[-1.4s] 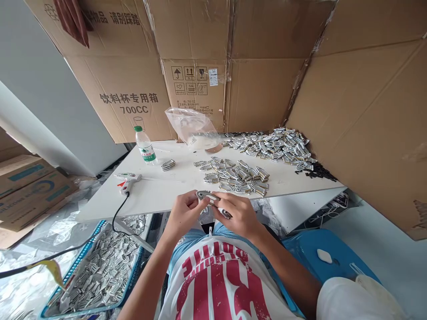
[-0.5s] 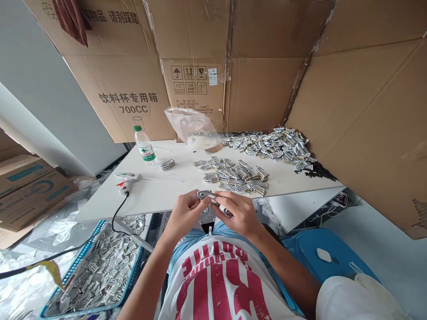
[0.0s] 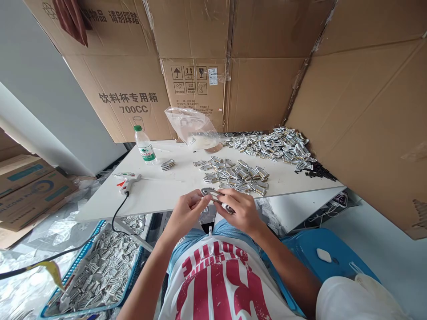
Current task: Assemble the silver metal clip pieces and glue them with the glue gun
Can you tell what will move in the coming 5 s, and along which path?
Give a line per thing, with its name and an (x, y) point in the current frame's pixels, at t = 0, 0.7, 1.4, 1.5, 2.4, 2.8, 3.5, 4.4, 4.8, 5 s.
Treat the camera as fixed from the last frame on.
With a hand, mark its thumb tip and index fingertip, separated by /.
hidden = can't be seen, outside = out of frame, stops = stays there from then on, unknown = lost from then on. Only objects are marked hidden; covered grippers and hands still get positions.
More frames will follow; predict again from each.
silver metal clip: (211, 193) (259, 169) (238, 155) (233, 157) hidden hidden hidden hidden hidden hidden
silver metal clip: (229, 209) hidden hidden hidden (258, 171) (238, 187) (220, 196) (219, 196) stops
right hand: (218, 202)/(215, 202) (252, 169)/(254, 172) (233, 160)/(237, 161) (228, 160)/(231, 158) (258, 164)/(256, 164) (238, 184)/(240, 182) (224, 197)/(221, 190) (224, 198)/(224, 190) (222, 203)/(222, 193) (222, 204)/(221, 194)

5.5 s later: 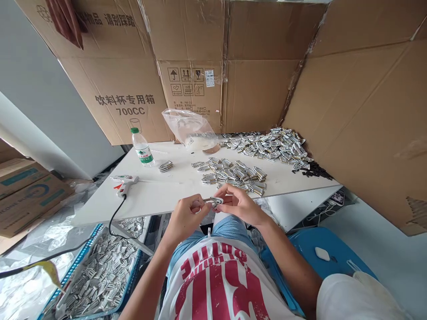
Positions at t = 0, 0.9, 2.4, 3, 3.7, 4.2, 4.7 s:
silver metal clip: (213, 202) (214, 201) (202, 196) (206, 197) (235, 180) (251, 177) (242, 173)
left hand: (211, 204)/(199, 214) (213, 202)/(198, 212) (209, 196)/(199, 210) (209, 196)/(203, 209) (207, 196)/(204, 202) (201, 190)/(206, 200) (196, 187)/(206, 201)
right hand: (216, 208)/(216, 199) (217, 205)/(216, 197) (210, 207)/(206, 203) (214, 207)/(213, 209) (235, 185)/(235, 187) (245, 175)/(249, 179) (239, 174)/(241, 177)

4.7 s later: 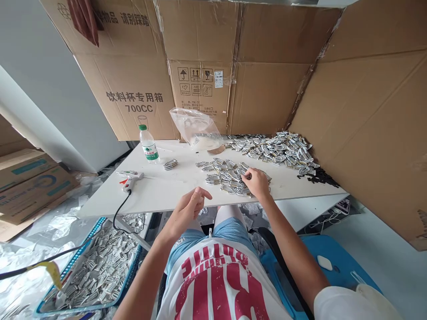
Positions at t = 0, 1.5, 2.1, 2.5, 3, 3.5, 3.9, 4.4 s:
silver metal clip: hidden hidden (300, 162) (275, 168) (228, 193) (227, 198) (221, 201) (220, 202)
left hand: (202, 186)/(211, 201) (207, 196)/(213, 197) (213, 195)/(214, 199) (216, 196)/(209, 208) (221, 205)/(204, 215) (217, 210)/(201, 216) (215, 210)/(200, 216) (221, 206)/(207, 218)
right hand: (243, 176)/(245, 179) (285, 156)/(290, 157) (294, 163)/(299, 157) (271, 168)/(273, 170) (232, 189)/(228, 192) (226, 199)/(224, 201) (221, 203)/(219, 203) (217, 204)/(215, 205)

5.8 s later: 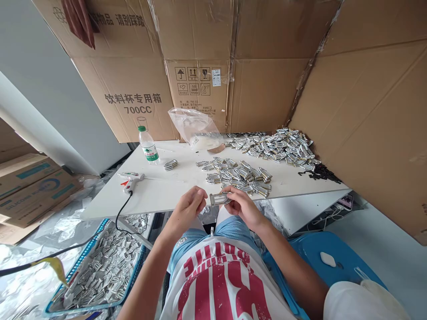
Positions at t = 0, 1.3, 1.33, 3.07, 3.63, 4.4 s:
silver metal clip: (219, 198) (258, 178) (262, 176) hidden hidden hidden
left hand: (206, 188)/(206, 201) (214, 199)/(210, 208) (214, 199)/(209, 208) unknown
right hand: (226, 194)/(222, 196) (248, 180)/(248, 178) (252, 175)/(252, 175) (299, 166)/(303, 168) (297, 163)/(301, 163) (297, 160)/(296, 151)

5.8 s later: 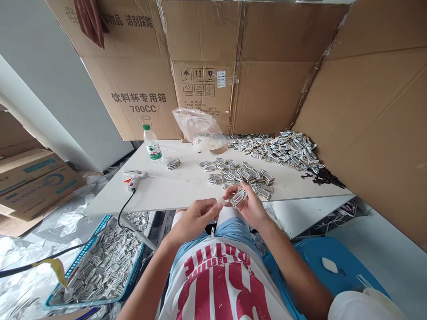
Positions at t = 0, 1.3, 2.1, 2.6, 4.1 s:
silver metal clip: (238, 197) (220, 209) (220, 205) (219, 204) (227, 207)
left hand: (224, 203)/(214, 221) (225, 213)/(212, 229) (232, 212)/(223, 227) (231, 212)/(219, 226) (224, 220)/(220, 229)
right hand: (240, 180)/(228, 191) (225, 202)/(210, 201) (224, 200)/(210, 204) (224, 200)/(209, 203) (219, 208)/(213, 201)

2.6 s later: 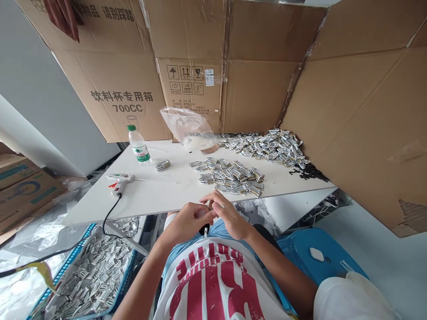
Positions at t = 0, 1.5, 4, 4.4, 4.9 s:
silver metal clip: (209, 206) (218, 208) (213, 175) (213, 175) hidden
left hand: (221, 213)/(210, 228) (216, 221)/(212, 231) (204, 199)/(203, 204) stops
right hand: (214, 201)/(200, 206) (209, 210)/(203, 203) (209, 179)/(209, 178) (210, 179)/(209, 178) (223, 166)/(223, 168)

